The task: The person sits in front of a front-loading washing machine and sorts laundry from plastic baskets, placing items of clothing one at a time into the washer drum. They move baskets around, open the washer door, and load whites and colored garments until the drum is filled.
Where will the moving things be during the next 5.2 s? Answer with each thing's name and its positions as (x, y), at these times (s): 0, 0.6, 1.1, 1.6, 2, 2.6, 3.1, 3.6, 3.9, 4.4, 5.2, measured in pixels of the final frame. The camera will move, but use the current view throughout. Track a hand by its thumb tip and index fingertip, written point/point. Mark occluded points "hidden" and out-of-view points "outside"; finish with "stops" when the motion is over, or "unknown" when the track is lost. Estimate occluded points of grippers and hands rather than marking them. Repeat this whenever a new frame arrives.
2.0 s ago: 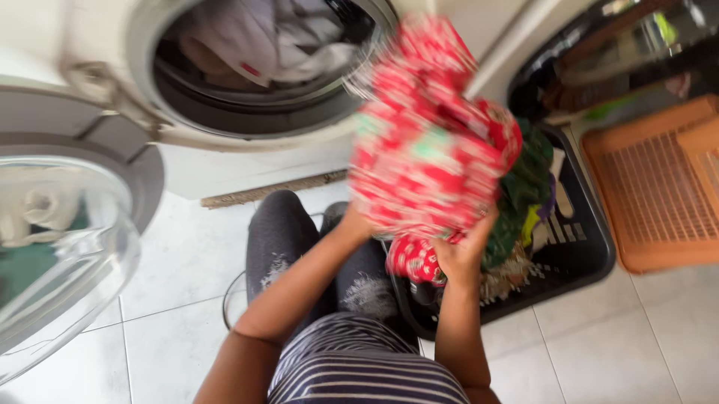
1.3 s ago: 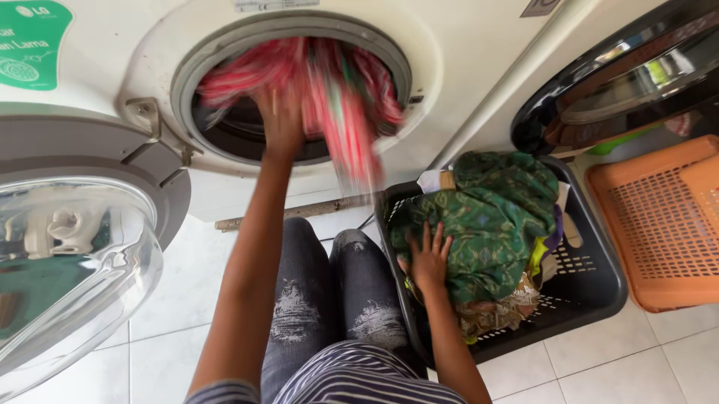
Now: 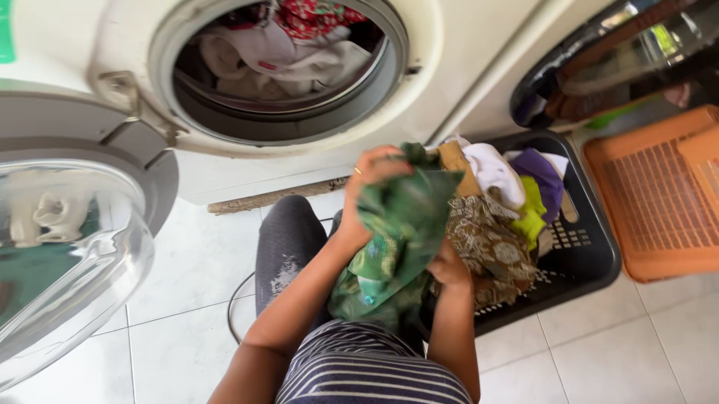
dark green patterned garment: (399, 230) (338, 67) (262, 70) (262, 70) (262, 70) hidden hidden hidden hidden hidden hidden
bunch of brown batik and tan clothes: (489, 241) (489, 241) (460, 234) (483, 251) (509, 185) (254, 69) (276, 72) (290, 50) (296, 50) (307, 75) (307, 75)
lime green shirt: (529, 211) (529, 211) (529, 211) (529, 211) (529, 211) (529, 211) (529, 211) (529, 211) (529, 211) (477, 224) (473, 241)
left hand: (415, 214)/(403, 172) (323, 122)/(324, 83) (408, 206)/(419, 185) (453, 229)/(466, 186) (439, 154)/(447, 152) (293, 199)/(264, 167) (351, 127)/(316, 93) (337, 39)/(297, 4) (317, 73)/(299, 32) (386, 213)/(387, 185) (397, 273)/(422, 243)
right hand: (421, 251)/(436, 200) (439, 219)/(471, 187) (473, 216)/(493, 198) (478, 238)/(515, 220) (455, 284)/(499, 225) (348, 6)/outside (355, 141)/(390, 93) (453, 251)/(477, 223) (480, 264)/(497, 245) (465, 236)/(492, 213) (462, 265)/(487, 217)

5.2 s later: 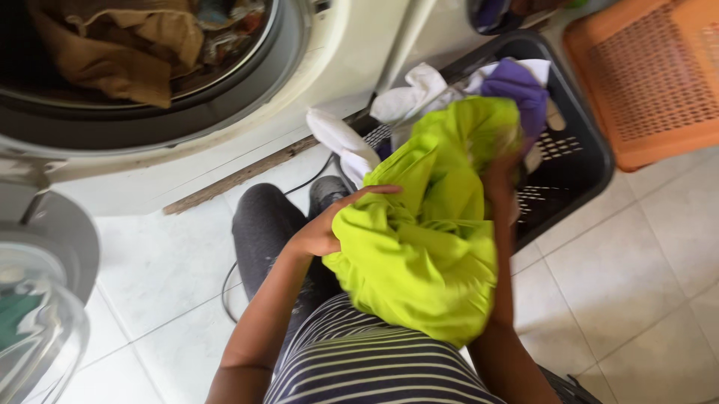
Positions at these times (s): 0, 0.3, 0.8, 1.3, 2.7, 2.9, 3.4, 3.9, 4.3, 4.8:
lime green shirt: (433, 224) (401, 253) (434, 250) (257, 26) (80, 63) stops
bunch of white and grey clothes: (410, 107) (410, 107) (410, 107) (410, 107) (445, 126) (430, 174) (408, 163) (346, 135) (347, 105) (200, 61)
left hand: (371, 242)/(391, 202) (385, 250)/(395, 170) (382, 216)/(388, 189) (183, 93)/(167, 70) (345, 136)/(344, 94) (382, 214)/(390, 148) (366, 160)/(349, 139) (282, 137)/(242, 98) (326, 153)/(281, 126) (201, 166)/(172, 149)
right hand: (441, 213)/(460, 154) (427, 256)/(425, 189) (503, 351)/(480, 260) (295, 77)/(272, 38) (407, 159)/(421, 130) (404, 203)/(395, 188) (445, 228)/(490, 155) (463, 161)/(477, 134) (317, 221)/(323, 146) (255, 103)/(262, 66)

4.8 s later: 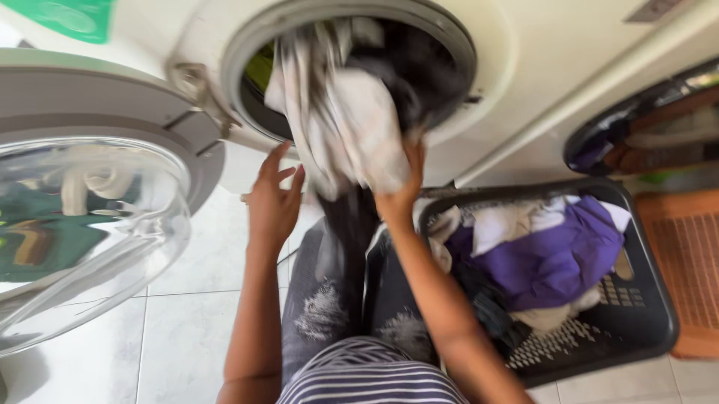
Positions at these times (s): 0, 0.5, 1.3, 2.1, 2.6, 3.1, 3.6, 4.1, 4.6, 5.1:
bunch of white and grey clothes: (354, 107) (362, 85) (353, 73) (352, 64) (344, 51) (338, 53) (351, 61) (360, 87) (368, 96) (368, 96)
white and grey washer door: (88, 196) (88, 196) (88, 196) (88, 196) (88, 196) (88, 196) (88, 196) (88, 196) (110, 215) (222, 228)
black laundry basket: (548, 281) (548, 281) (548, 281) (548, 281) (548, 281) (548, 281) (548, 281) (548, 281) (537, 270) (556, 281)
left hand: (308, 177)/(293, 156) (373, 180)/(368, 138) (343, 113)/(337, 88) (331, 53)/(344, 21) (325, 77)/(336, 43) (339, 146)/(329, 108) (371, 174)/(366, 138) (344, 178)/(348, 147) (27, 170)/outside (91, 308)/(86, 278)
right hand: (374, 149)/(393, 126) (344, 70)/(337, 31) (381, 96)/(359, 72) (351, 102)/(353, 99) (328, 71)/(303, 38) (348, 87)/(332, 70) (389, 135)/(380, 122) (335, 132)/(349, 94) (350, 196)/(349, 186) (521, 384)/(495, 349)

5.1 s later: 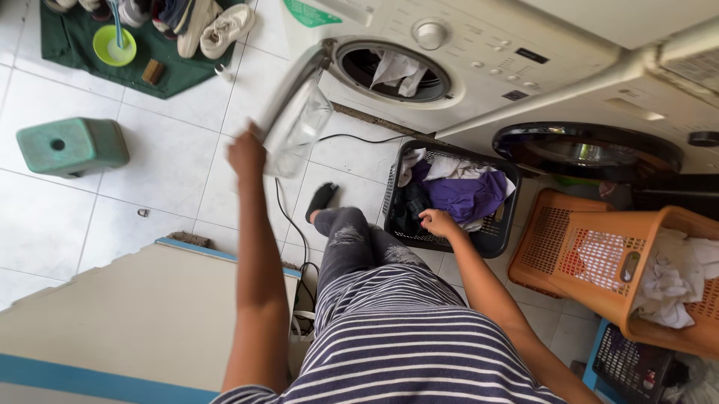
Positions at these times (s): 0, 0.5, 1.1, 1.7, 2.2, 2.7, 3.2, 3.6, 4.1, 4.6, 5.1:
white and grey washer door: (292, 110) (364, 111) (374, 90) (368, 88) (351, 86) stops
black laundry basket: (452, 200) (482, 206) (497, 195) (490, 204) (510, 214) (493, 205) (465, 198) (437, 198) (456, 272) (503, 303) (501, 305)
left hand: (258, 129)/(254, 115) (425, 107)/(394, 118) (443, 70)/(446, 67) (443, 106)/(437, 90) (521, 213)/(511, 174) (478, 241)/(470, 214) (464, 249)/(454, 226) (439, 262)/(429, 245) (442, 253)/(441, 237) (586, 183)/(620, 179) (594, 184)/(653, 155)
right hand: (409, 217)/(406, 207) (408, 212)/(409, 195) (412, 205)/(419, 192) (423, 211)/(428, 198) (506, 238)/(512, 225) (518, 270)/(522, 263) (516, 221)/(531, 215) (491, 235)/(501, 238) (462, 331)/(464, 328) (480, 302)/(494, 301) (516, 285)/(531, 283)

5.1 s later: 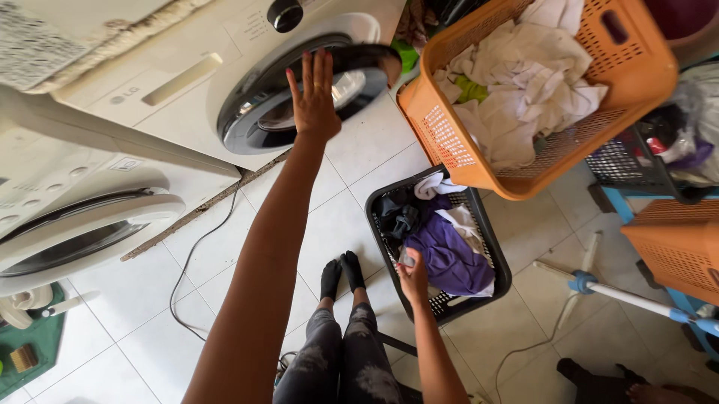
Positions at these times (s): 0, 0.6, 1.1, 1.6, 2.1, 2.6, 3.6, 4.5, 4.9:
black laundry basket: (438, 245) (438, 245) (438, 245) (438, 245) (438, 245) (441, 241) (369, 180) (361, 178) (361, 178)
black washer door: (309, 99) (306, 178) (242, 227) (201, 231) (200, 217) stops
dark grey trousers: (399, 217) (399, 217) (399, 217) (399, 217) (399, 217) (399, 217) (399, 217) (351, 135) (313, 84)
left hand: (335, 107)/(328, 35) (373, 203)/(351, 167) (275, 237)/(227, 213) (246, 241)/(216, 214) (325, 199)/(329, 178) (303, 170)/(309, 154) (312, 147)/(309, 135) (338, 132)/(327, 111) (321, 148)/(294, 129)
right hand: (393, 249)/(406, 230) (387, 259)/(399, 237) (360, 231)/(359, 208) (372, 224)/(371, 206) (400, 199)/(426, 186) (370, 184)/(390, 183) (320, 161)/(330, 136) (352, 169)/(369, 126) (329, 62)/(328, 42)

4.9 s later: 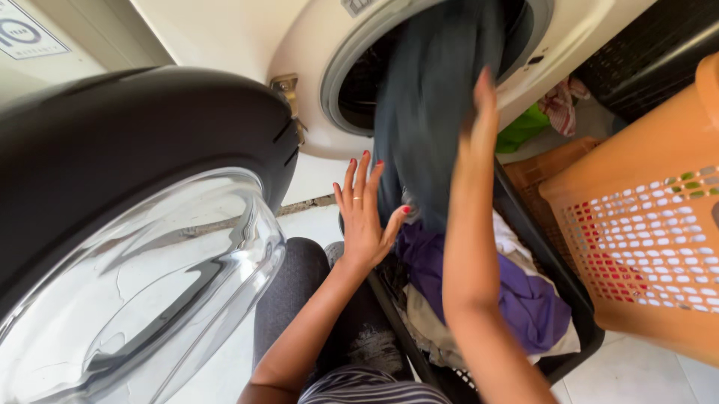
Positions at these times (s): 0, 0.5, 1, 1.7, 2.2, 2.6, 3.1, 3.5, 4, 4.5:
dark grey trousers: (433, 107) (400, 102) hidden hidden (434, 84) (434, 84) (434, 84) (434, 84) (434, 84) hidden
purple garment: (511, 294) (511, 294) (511, 294) (463, 260) (433, 237) (430, 134) (414, 111) (400, 92) (381, 65) (381, 65)
cream white cloth: (503, 240) (503, 240) (503, 240) (503, 240) (503, 240) (503, 240) (438, 241) (434, 264) (415, 211) (454, 67)
left hand: (408, 203)/(380, 161) (392, 182)/(396, 149) (385, 182)/(397, 161) (435, 268)/(446, 204) (427, 222)/(425, 172) (380, 237)/(375, 209) (399, 232)/(401, 204) (413, 258)/(415, 205) (409, 211)/(406, 189) (398, 211)/(373, 187)
right hand: (465, 85)/(468, 63) (387, 176)/(431, 146) unknown

